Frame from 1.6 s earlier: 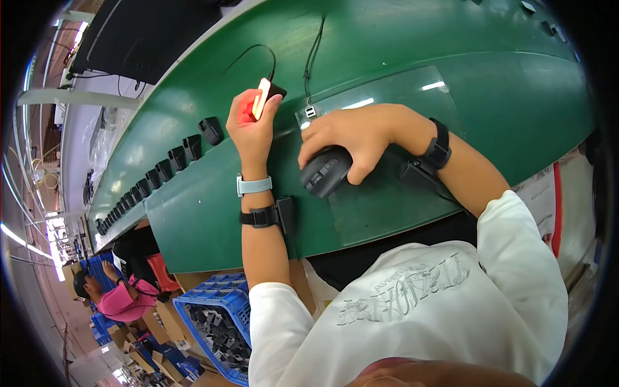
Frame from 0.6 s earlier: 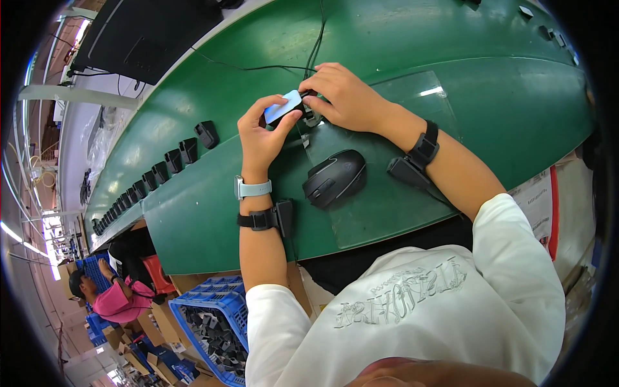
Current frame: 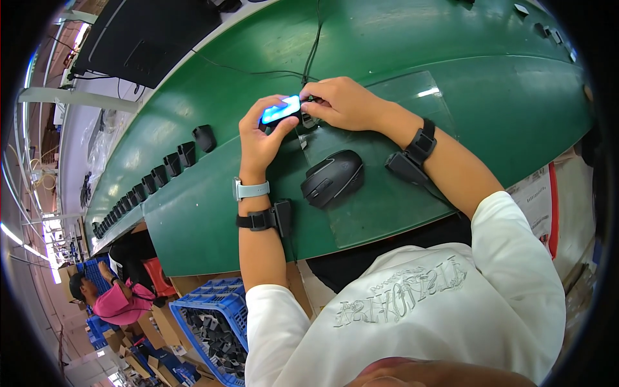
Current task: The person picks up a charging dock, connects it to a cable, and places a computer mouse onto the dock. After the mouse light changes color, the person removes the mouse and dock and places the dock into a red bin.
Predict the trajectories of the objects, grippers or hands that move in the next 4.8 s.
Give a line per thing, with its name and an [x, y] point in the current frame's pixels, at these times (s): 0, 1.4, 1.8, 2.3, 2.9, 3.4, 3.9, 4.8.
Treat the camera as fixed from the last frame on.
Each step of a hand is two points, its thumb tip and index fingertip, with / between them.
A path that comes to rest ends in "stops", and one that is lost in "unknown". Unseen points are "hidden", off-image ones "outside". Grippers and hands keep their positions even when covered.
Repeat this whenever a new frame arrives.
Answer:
black computer mouse: [333, 178] [333, 178] [333, 178] [333, 178] [333, 178] [333, 178] [333, 178] [308, 82]
black charging dock: [281, 111] outside hidden hidden hidden hidden hidden hidden
black charging dock: hidden hidden [326, 30] [262, 133] [276, 136] [284, 138] [279, 137] [282, 108]
black charging cable: [271, 72] [294, 101] [294, 101] [270, 86] [281, 67] [270, 80] [262, 90] [231, 95]
left hand: [298, 120]/[285, 103] [206, 135]/[196, 130] [227, 111]/[222, 95] [233, 104]/[254, 107] [259, 118]/[273, 102] [276, 118]/[284, 106] [263, 111]/[276, 100] [277, 105]/[267, 91]
right hand: [306, 109]/[305, 101] outside [340, 20]/[327, 9] [326, 131]/[321, 120] [289, 116]/[288, 108] [288, 127]/[286, 111] [277, 125]/[274, 99] [318, 78]/[300, 69]

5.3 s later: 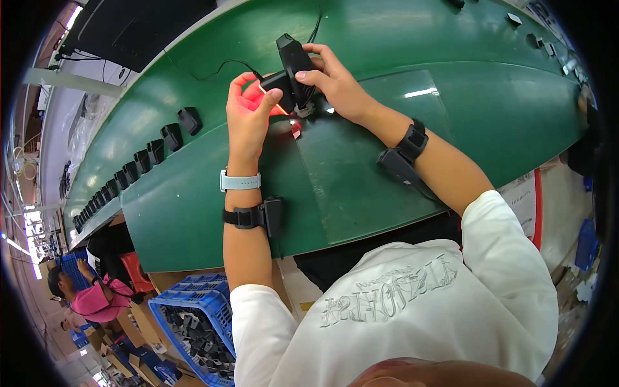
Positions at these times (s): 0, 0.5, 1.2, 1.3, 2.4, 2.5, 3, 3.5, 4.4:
black computer mouse: [297, 71] [289, 76] [321, 146] [323, 149] [334, 158] stops
black charging dock: [277, 91] [267, 98] [255, 84] [255, 82] [283, 95] [282, 96] [280, 94] [279, 97] outside
black charging dock: [190, 120] [190, 120] [190, 120] [190, 120] [190, 120] [190, 120] [190, 120] [190, 120] [209, 116]
black charging cable: [224, 63] [207, 79] [211, 59] [212, 59] [262, 55] [261, 57] [257, 61] [270, 63] [276, 96]
left hand: [277, 90]/[258, 75] [279, 106]/[266, 75] [262, 89]/[244, 68] [262, 87]/[245, 68] [293, 102]/[287, 87] [292, 103]/[287, 88] [294, 109]/[286, 85] [285, 110]/[280, 86] [208, 107]/[191, 113]
right hand: [299, 73]/[297, 51] [293, 104]/[301, 52] [345, 150]/[308, 134] [346, 153]/[311, 138] [310, 93]/[305, 87] [310, 93]/[306, 88] [305, 91]/[305, 86] [300, 93]/[301, 89] [428, 6]/outside

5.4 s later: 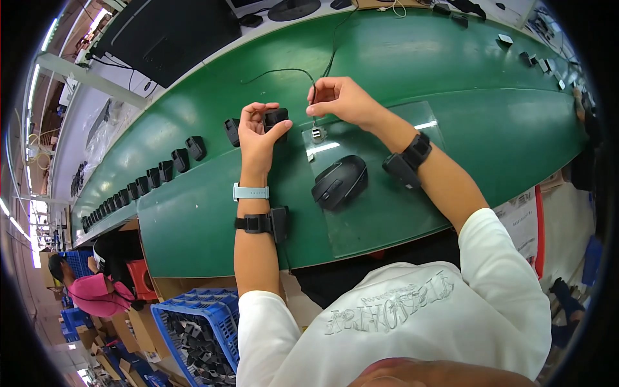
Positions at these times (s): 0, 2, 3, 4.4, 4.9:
black computer mouse: [339, 182] [331, 135] [308, 110] [338, 181] [338, 181]
black charging dock: [277, 124] [282, 109] [297, 134] [290, 120] [293, 125]
black charging cable: [288, 69] [239, 83] [232, 116] [282, 75] [286, 81]
left hand: [288, 123]/[266, 106] [267, 111]/[274, 97] [311, 142]/[298, 112] [302, 119]/[290, 108] [307, 124]/[298, 113]
right hand: [310, 110]/[310, 106] [349, 136]/[313, 132] [313, 129]/[313, 89] [318, 120]/[313, 103] [321, 111]/[317, 102]

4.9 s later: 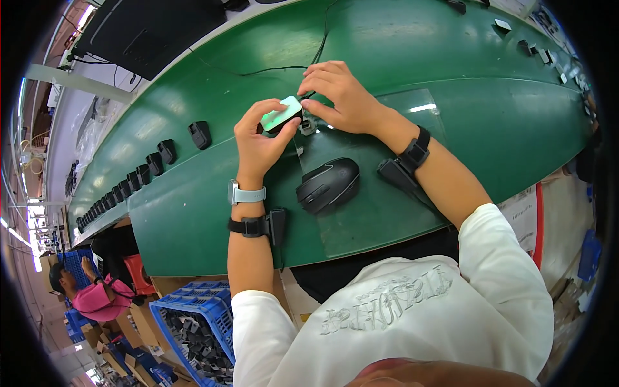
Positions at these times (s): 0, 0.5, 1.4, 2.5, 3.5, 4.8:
black computer mouse: [328, 186] [328, 186] [328, 186] [328, 186] [328, 186] [324, 98]
black charging dock: [281, 115] [282, 118] [278, 117] outside hidden hidden
black charging dock: hidden hidden hidden hidden [271, 131] [274, 103]
black charging dock: [199, 134] [199, 134] [199, 134] [228, 120] [225, 124] [225, 124]
black charging cable: [271, 69] [268, 73] [281, 86] [293, 124] [268, 62] [218, 88]
left hand: [294, 119]/[282, 106] [296, 121]/[284, 107] [283, 122]/[273, 109] [225, 119]/[206, 121] [263, 123]/[271, 112] [258, 106]/[273, 89]
right hand: [310, 103]/[305, 93] [310, 110]/[304, 100] [305, 120]/[304, 105] outside [287, 110]/[284, 105] [343, 111]/[315, 80]

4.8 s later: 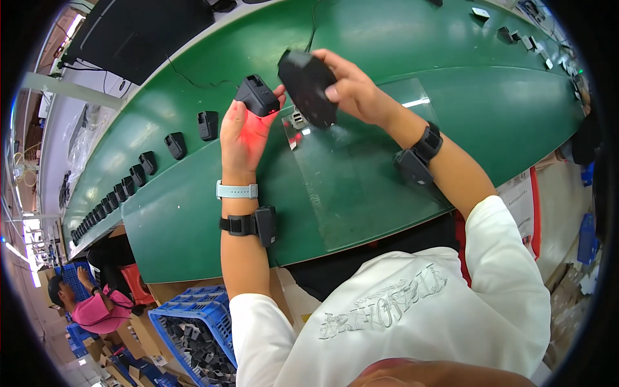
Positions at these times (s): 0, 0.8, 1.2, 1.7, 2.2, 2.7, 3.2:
black computer mouse: [309, 87] [291, 91] [290, 99] [300, 102] [318, 172] [323, 168] [323, 168]
black charging dock: [257, 96] [282, 116] [274, 125] [268, 115] [257, 103] [280, 110] [280, 111]
black charging cable: [201, 86] [210, 97] [205, 95] [207, 94] [252, 58] [272, 62] [262, 73]
left hand: [240, 99]/[256, 82] [289, 124]/[278, 98] [282, 130]/[275, 107] [273, 113]/[266, 88] [267, 105]/[254, 95] [290, 116]/[281, 102] [292, 119]/[285, 106]
right hand: [329, 99]/[298, 69] [302, 112]/[299, 67] [299, 124]/[299, 74] [310, 126]/[302, 77] [327, 180]/[304, 152] [306, 98]/[302, 83] [308, 108]/[304, 106]

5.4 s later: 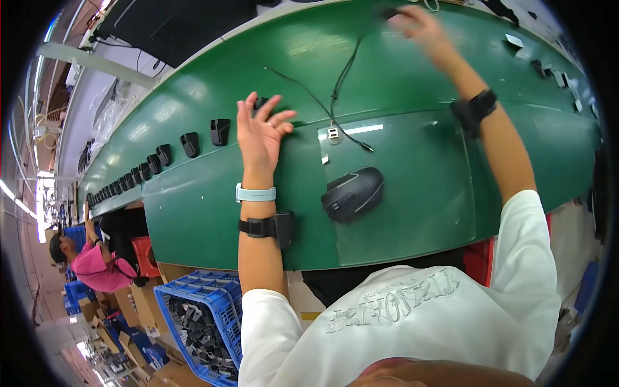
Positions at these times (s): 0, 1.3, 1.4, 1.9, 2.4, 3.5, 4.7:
black computer mouse: [353, 194] [353, 194] [353, 194] [353, 194] [353, 194] [343, 173] [349, 112]
black charging dock: [389, 15] [309, 119] [312, 119] [292, 106] [294, 101] [296, 107] [316, 123]
black charging cable: [321, 104] [318, 46] [322, 52] [294, 55] [285, 51] [266, 63] [260, 86]
left hand: [242, 101]/[259, 91] [322, 140]/[316, 102] [323, 141]/[317, 103] [306, 114]/[290, 87] [304, 108]/[289, 82] [276, 99]/[291, 84] [326, 128]/[314, 93]
right hand: [398, 20]/[392, 12] [332, 105]/[336, 101] [332, 104]/[335, 101] [361, 144]/[319, 149] outside [365, 188]/[326, 156] [345, 141]/[349, 91]

